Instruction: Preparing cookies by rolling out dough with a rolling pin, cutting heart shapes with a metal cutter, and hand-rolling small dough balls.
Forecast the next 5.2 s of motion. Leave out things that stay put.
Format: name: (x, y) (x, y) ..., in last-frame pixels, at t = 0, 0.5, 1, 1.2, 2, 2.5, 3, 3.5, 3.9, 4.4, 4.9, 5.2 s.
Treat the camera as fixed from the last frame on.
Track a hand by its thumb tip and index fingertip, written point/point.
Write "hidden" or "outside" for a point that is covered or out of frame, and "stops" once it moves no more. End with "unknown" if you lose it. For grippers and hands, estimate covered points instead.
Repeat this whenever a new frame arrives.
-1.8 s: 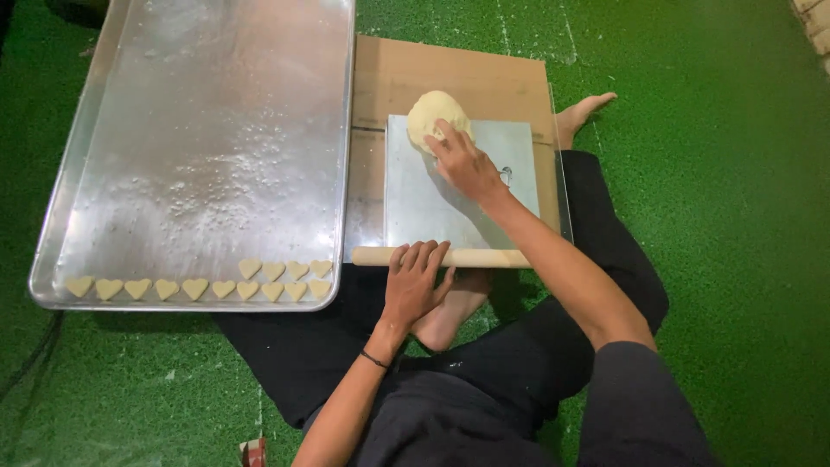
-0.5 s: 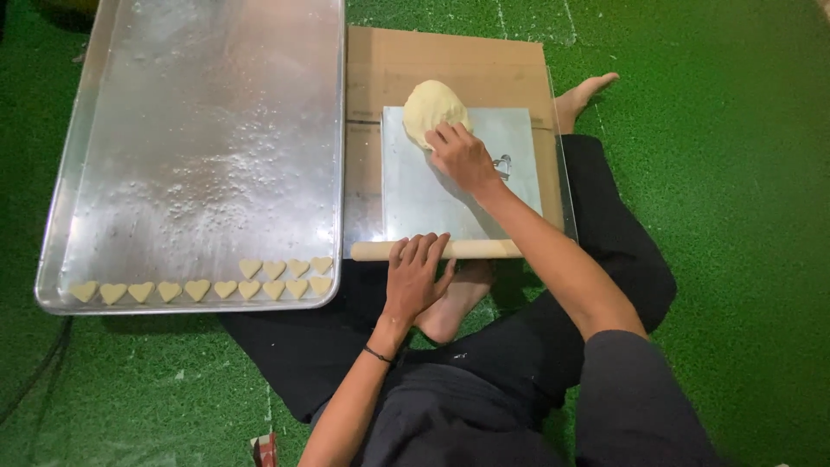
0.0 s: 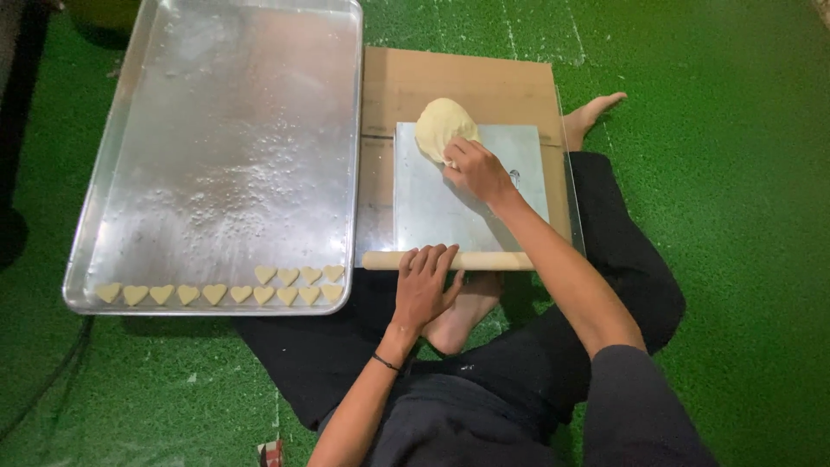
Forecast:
small dough ball: hidden hidden hidden hidden (453, 155) (511, 162) (543, 234) (489, 187) (450, 152) hidden hidden hidden
right hand: (450, 163)/(451, 160) (450, 157)/(459, 151) (449, 149)/(461, 126) (442, 159)/(443, 143) (451, 144)/(447, 151) (522, 155)/(520, 154) (559, 208)/(552, 225) (524, 161)/(509, 191) (442, 157)/(446, 138) (442, 158)/(444, 151) (443, 167)/(435, 144) (447, 159)/(440, 157)

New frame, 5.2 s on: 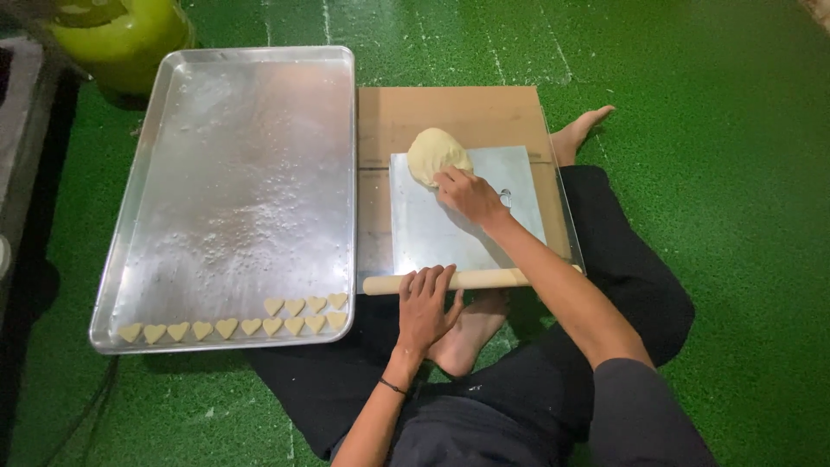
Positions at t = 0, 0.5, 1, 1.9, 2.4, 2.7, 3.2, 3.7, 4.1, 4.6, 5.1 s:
wooden rolling pin: (472, 279) (472, 281) (474, 280) (480, 279) (480, 280) (480, 282) (463, 221) (376, 184) (383, 191) (382, 206) (382, 206)
small dough ball: hidden (447, 190) (453, 198) (503, 230) (497, 215) hidden hidden hidden (483, 232) (471, 235) (470, 236)
left hand: (462, 290)/(454, 264) (461, 290)/(454, 264) (461, 290)/(454, 264) (459, 290)/(453, 266) (458, 292)/(453, 267) (459, 292)/(453, 267) (434, 259)/(426, 246) (375, 196)/(365, 205) (383, 204)/(365, 204) (436, 188)/(426, 182) (425, 195)/(420, 187)
right hand: (448, 183)/(441, 182) (440, 192)/(442, 189) (451, 190)/(447, 191) (509, 206)/(504, 216) (506, 211)/(498, 207) (531, 211)/(525, 241) (589, 228)/(570, 258) (545, 225)/(535, 258) (487, 236)/(481, 223) (476, 229)/(463, 227) (473, 229)/(462, 226)

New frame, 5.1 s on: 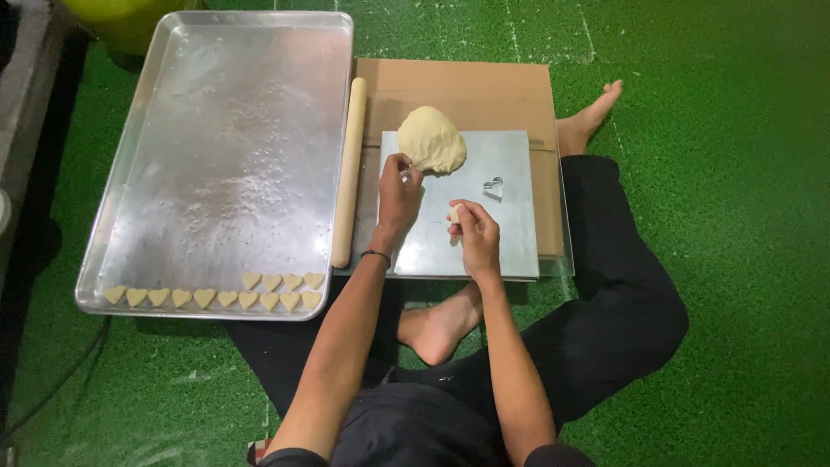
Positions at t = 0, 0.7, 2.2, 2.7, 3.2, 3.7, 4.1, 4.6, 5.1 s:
left hand: (415, 170)/(411, 162) (419, 174)/(415, 161) (408, 168)/(403, 159) (404, 170)/(400, 160) (413, 169)/(409, 156) (396, 167)/(395, 160) (446, 211)/(445, 194) (441, 213)/(442, 200) (438, 210)/(440, 200)
right hand: (459, 207)/(450, 204) (461, 207)/(452, 203) (461, 207)/(450, 203) (464, 205)/(455, 197) (461, 206)/(455, 198) (459, 208)/(458, 195) (452, 211)/(453, 196) stops

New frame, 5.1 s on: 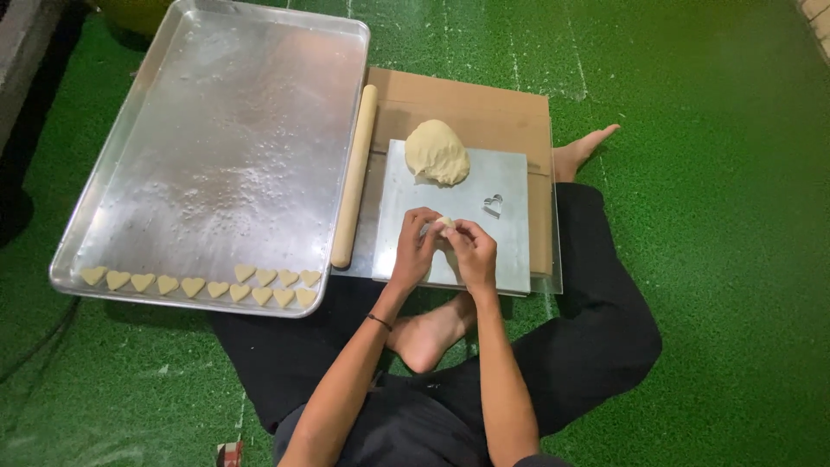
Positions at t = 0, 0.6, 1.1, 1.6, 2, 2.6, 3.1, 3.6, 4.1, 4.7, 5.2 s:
small dough ball: (444, 226) (440, 221) (440, 226) (441, 232) (417, 244) (406, 310) (398, 318) (405, 330) (390, 327) (386, 320) (379, 325)
left hand: (439, 225)/(442, 215) (443, 224)/(443, 218) (436, 224)/(435, 209) (438, 231)/(435, 210) (410, 245)/(405, 230) (398, 324)/(410, 298) (391, 326)/(391, 308) (402, 345)/(414, 315) (398, 324)/(391, 320) (385, 316)/(387, 314) (361, 316)/(382, 293)
right hand: (448, 230)/(450, 224) (449, 227)/(450, 222) (443, 235)/(445, 228) (444, 237)/(448, 241) (417, 254)/(425, 255) (414, 325)/(417, 306) (401, 336)/(407, 325) (412, 333)/(412, 321) (396, 340)/(393, 316) (393, 337)/(399, 308) (386, 343)/(387, 335)

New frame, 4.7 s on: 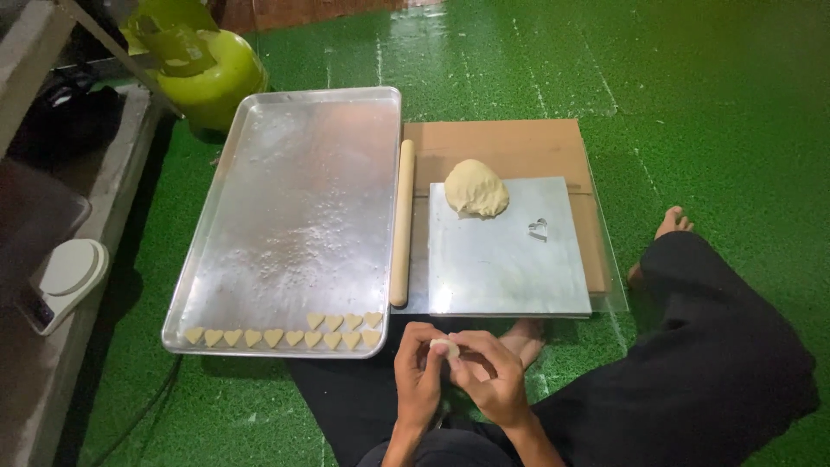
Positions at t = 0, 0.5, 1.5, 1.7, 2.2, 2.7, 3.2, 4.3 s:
left hand: (443, 344)/(445, 342) (420, 345)/(438, 323) (455, 347)/(450, 323) (450, 342)/(452, 325) (452, 342)/(460, 331) (451, 353)/(451, 315) (454, 358)/(456, 340) (448, 363)/(460, 340)
right hand: (454, 364)/(456, 335) (448, 370)/(448, 362) (459, 349)/(458, 339) (454, 362)/(453, 340) (454, 361)/(456, 344) (464, 358)/(473, 327) (460, 364)/(462, 340) (464, 366)/(463, 351)

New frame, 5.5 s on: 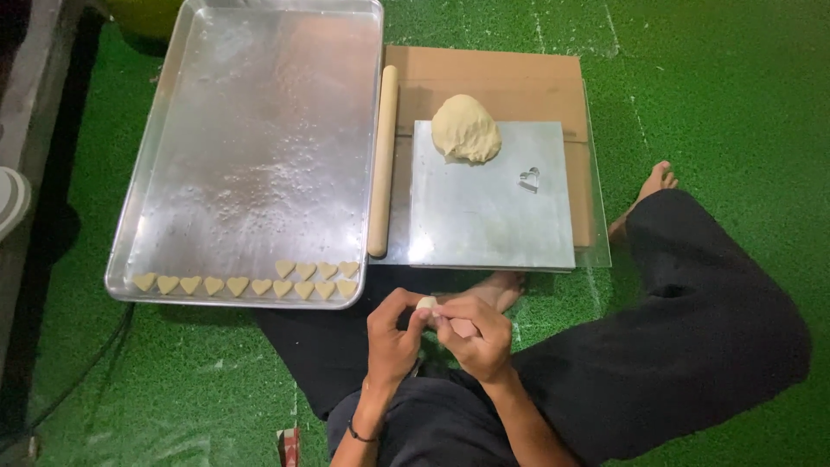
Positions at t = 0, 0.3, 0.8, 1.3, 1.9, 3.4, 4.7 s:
small dough ball: (427, 306) (421, 303) (409, 319) (405, 324) (427, 350) hidden hidden
left hand: (430, 312)/(428, 308) (433, 312)/(425, 301) (380, 294)/(428, 263) (368, 282)/(409, 247) (391, 302)/(409, 270) (382, 310)/(424, 247) (399, 305)/(439, 251)
right hand: (437, 320)/(440, 310) (429, 319)/(432, 303) (417, 321)/(420, 315) (405, 332)/(413, 325) (441, 366)/(404, 292) (418, 359)/(412, 287) (415, 367)/(405, 284)

